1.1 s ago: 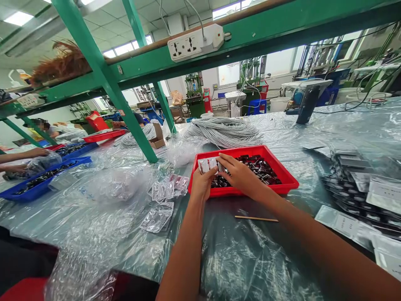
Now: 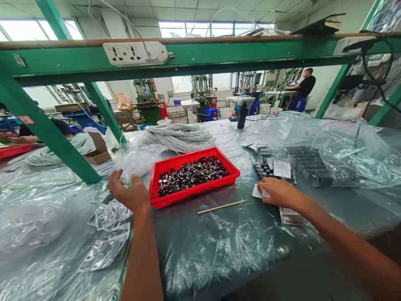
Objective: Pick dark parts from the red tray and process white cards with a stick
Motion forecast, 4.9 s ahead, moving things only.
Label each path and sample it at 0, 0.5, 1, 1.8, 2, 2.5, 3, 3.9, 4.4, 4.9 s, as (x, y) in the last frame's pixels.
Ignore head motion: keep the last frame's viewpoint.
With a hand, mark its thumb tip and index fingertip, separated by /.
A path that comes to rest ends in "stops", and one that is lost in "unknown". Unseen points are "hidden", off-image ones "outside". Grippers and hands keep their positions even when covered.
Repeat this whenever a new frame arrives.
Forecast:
thin wooden stick: (222, 207) (221, 210) (224, 192) (221, 201) (216, 200) (212, 204) (224, 203) (203, 202) (224, 207) (217, 197)
white-backed blister card: (262, 191) (209, 240) (217, 232) (214, 238) (213, 239) (212, 241) (215, 242) (209, 244) (193, 219) (183, 161)
left hand: (135, 176)/(123, 169) (201, 227)/(197, 212) (219, 236)/(209, 220) (218, 241)/(206, 226) (219, 241)/(207, 226) (218, 243)/(208, 229) (225, 246)/(207, 224) (215, 246)/(204, 234) (188, 227)/(175, 208) (182, 161)/(182, 163)
right hand: (268, 198)/(262, 192) (226, 211)/(217, 207) (211, 186)/(222, 199) (205, 193)/(218, 208) (199, 197)/(212, 211) (196, 203)/(209, 214) (207, 206)/(223, 219) (186, 207)/(201, 218) (231, 205)/(225, 209) (182, 167)/(179, 158)

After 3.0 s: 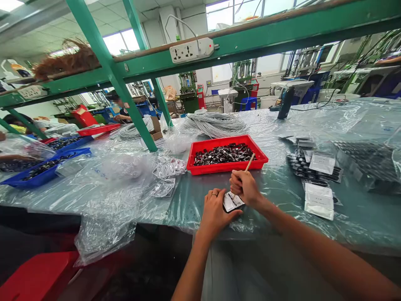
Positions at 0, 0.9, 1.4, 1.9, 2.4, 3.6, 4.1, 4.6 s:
thin wooden stick: (244, 173) (227, 172) (245, 184) (240, 174) stops
white-backed blister card: (232, 201) (227, 203) (217, 179) (215, 137) (210, 141) (197, 147) (200, 148) (196, 149)
left hand: (240, 210)/(228, 192) (232, 209)/(224, 199) (213, 186)/(205, 174) (214, 139)/(214, 142) (206, 145)/(205, 146) (204, 151)/(201, 151) (208, 145)/(207, 147) (205, 145)/(204, 146)
right hand: (230, 173)/(242, 186) (214, 171)/(224, 183) (252, 183)/(246, 185) (213, 145)/(212, 137) (217, 150)/(214, 148) (215, 152)/(213, 151) (215, 153)/(207, 151) (209, 154)/(203, 143)

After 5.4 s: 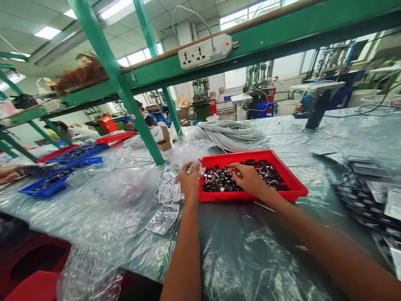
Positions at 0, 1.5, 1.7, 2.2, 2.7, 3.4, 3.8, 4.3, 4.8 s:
thin wooden stick: (267, 207) (267, 207) (277, 210) (310, 218) (274, 217) (304, 231) (257, 217) (258, 224) (281, 228)
white-backed blister card: hidden (242, 230) (244, 245) (257, 254) (259, 257) (260, 257) (254, 260) stops
white-backed blister card: hidden (260, 229) (260, 219) (245, 222) stops
left hand: (200, 162)/(196, 163) (243, 243)/(247, 223) (238, 265)/(245, 253) (256, 267)/(250, 237) (259, 270)/(254, 246) (268, 273)/(252, 240) (267, 275)/(251, 246) (265, 273)/(250, 251) (266, 281)/(243, 244)
right hand: (235, 173)/(227, 169) (261, 236)/(243, 218) (267, 219)/(255, 208) (320, 225)/(322, 225) (251, 215)/(267, 235) (272, 223)/(292, 252) (240, 216)/(255, 235) (238, 226)/(256, 244) (252, 223)/(271, 248)

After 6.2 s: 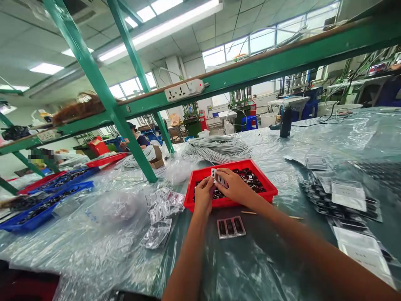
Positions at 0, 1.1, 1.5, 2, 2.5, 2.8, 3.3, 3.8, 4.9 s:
white-backed blister card: (217, 176) (210, 177) (208, 178) (210, 182) (211, 181) (202, 177) (205, 177) (204, 180) hidden
left hand: (215, 177)/(215, 176) (205, 174)/(207, 176) (212, 179)/(209, 176) (215, 182)/(212, 179) (212, 183)/(211, 179) (205, 180)/(203, 178) (211, 177)/(206, 173) (212, 180)/(206, 176) (201, 176)/(203, 186)
right hand: (216, 181)/(210, 173) (213, 182)/(209, 176) (212, 183)/(209, 174) (218, 182)/(216, 181) (215, 186)/(216, 186) (226, 187)/(226, 187) (214, 182)/(208, 171) (211, 186)/(209, 178) (321, 223)/(310, 214)

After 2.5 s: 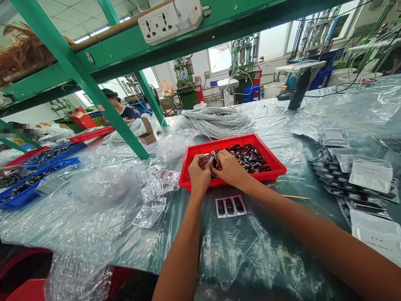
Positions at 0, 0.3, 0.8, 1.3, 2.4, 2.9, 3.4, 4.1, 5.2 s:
thin wooden stick: (279, 195) (279, 195) (279, 195) (279, 195) (279, 195) (265, 195) (278, 190) (237, 197) (231, 200)
white-backed blister card: (209, 161) (198, 156) (202, 156) (201, 160) hidden hidden hidden hidden hidden
white-backed blister card: (231, 206) (231, 206) (231, 206) (231, 206) (231, 206) (234, 217) (226, 215) (227, 217) (227, 225)
left hand: (210, 163)/(209, 158) (202, 159)/(199, 157) (209, 156)/(203, 151) (210, 160)/(203, 155) (197, 155)/(199, 166) (230, 226)/(231, 214) (233, 223)/(222, 205) (236, 225)/(223, 208) (237, 240)/(219, 217)
right hand: (213, 166)/(215, 166) (225, 167)/(225, 166) (212, 161)/(205, 148) (209, 166)/(207, 157) (333, 207)/(319, 196) (283, 199)/(269, 199) (264, 196)/(272, 206) (220, 191)/(227, 213) (212, 196)/(222, 216)

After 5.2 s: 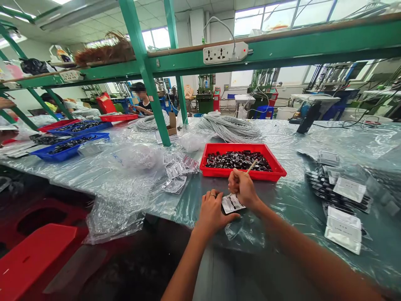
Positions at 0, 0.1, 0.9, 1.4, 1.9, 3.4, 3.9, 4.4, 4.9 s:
thin wooden stick: (246, 174) (240, 175) (265, 198) (268, 199) stops
white-backed blister card: (232, 203) (231, 203) (229, 193) (233, 144) (227, 146) (222, 144) stops
left hand: (239, 215)/(226, 197) (233, 214)/(223, 197) (225, 200)/(219, 183) (230, 140)/(227, 143) (225, 145)/(223, 146) (222, 144)/(218, 142) (227, 150)/(220, 145) stops
right hand: (231, 171)/(235, 188) (229, 168)/(232, 184) (253, 189)/(252, 183) (228, 147)/(227, 139) (231, 148)/(230, 149) (227, 152)/(225, 141) (223, 154)/(223, 141) (220, 153)/(228, 152) (217, 158)/(228, 152)

